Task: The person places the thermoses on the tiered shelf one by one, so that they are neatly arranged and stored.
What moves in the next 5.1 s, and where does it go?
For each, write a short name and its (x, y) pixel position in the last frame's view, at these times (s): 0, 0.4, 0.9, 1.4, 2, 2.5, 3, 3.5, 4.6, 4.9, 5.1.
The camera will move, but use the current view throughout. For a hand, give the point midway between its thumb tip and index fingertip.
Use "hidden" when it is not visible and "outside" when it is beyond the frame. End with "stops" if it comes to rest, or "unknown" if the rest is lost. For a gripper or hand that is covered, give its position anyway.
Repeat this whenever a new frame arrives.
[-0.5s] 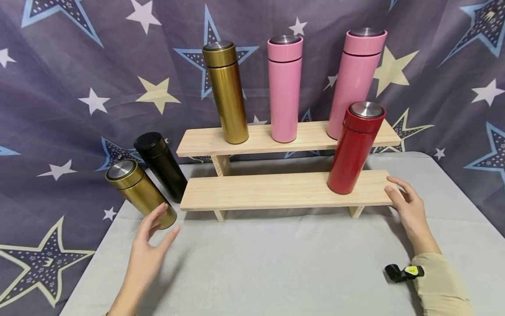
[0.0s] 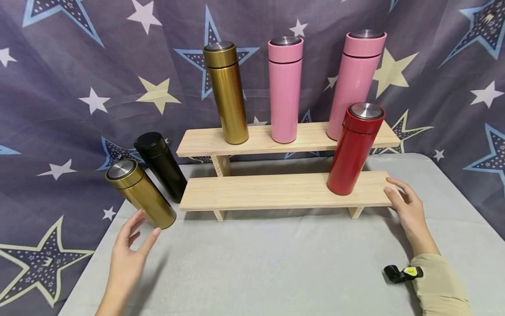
gold thermos: (142, 194) (142, 194) (142, 194) (142, 194) (141, 194) (142, 194) (142, 195) (134, 192) (123, 184) (134, 182) (144, 180)
left hand: (147, 219) (139, 214) (135, 209) (136, 202) (146, 198) (146, 197) (145, 197) (140, 197) (134, 191) (145, 188) (153, 187)

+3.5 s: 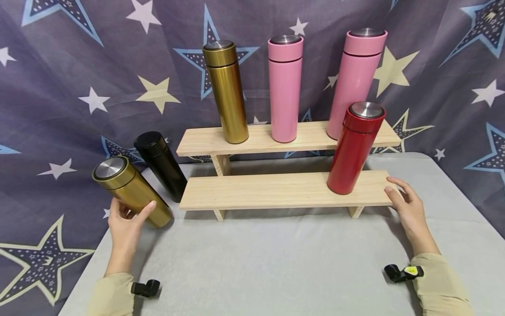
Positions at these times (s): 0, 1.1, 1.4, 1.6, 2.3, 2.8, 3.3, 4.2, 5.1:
gold thermos: (133, 191) (123, 184) (134, 182) (144, 180) (178, 178) (193, 177) (203, 173) (225, 167) (249, 164)
left hand: (140, 197) (134, 190) (145, 188) (153, 187) (183, 186) (197, 185) (207, 180) (228, 174) (248, 169)

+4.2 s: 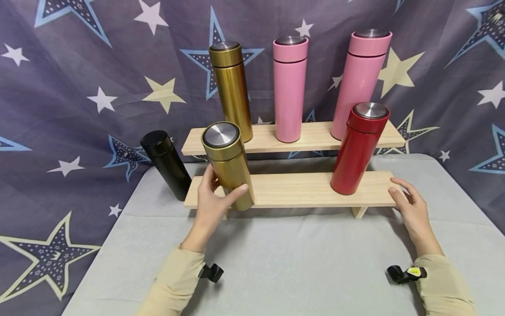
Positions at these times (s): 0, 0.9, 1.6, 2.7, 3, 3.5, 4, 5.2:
gold thermos: (230, 166) (253, 163) (273, 159) (298, 155) (302, 155) stops
left hand: (232, 173) (252, 169) (271, 163) (294, 159) (298, 159) (298, 157) (297, 157) (280, 164)

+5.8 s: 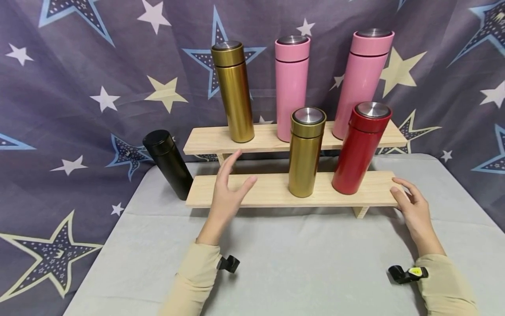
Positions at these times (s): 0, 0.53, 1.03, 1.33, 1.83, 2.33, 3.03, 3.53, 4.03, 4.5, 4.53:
left hand: (244, 162) (215, 167) (188, 171) (176, 173) (163, 176) (158, 171) (162, 161) (166, 160) stops

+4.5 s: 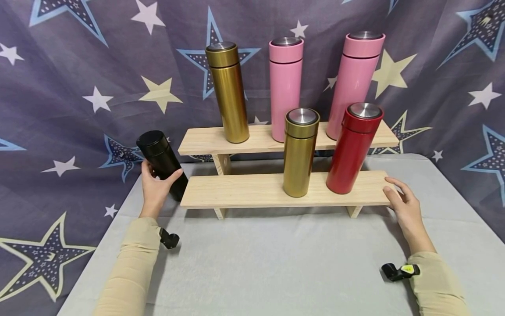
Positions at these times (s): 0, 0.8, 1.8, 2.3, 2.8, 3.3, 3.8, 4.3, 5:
black thermos: (163, 165) (158, 161) (140, 161) (141, 161) (154, 161) (168, 161) (180, 160) (195, 158) (214, 156)
left hand: (164, 162) (158, 158) (143, 155) (144, 157) (156, 156) (170, 158) (179, 158) (194, 158) (214, 156)

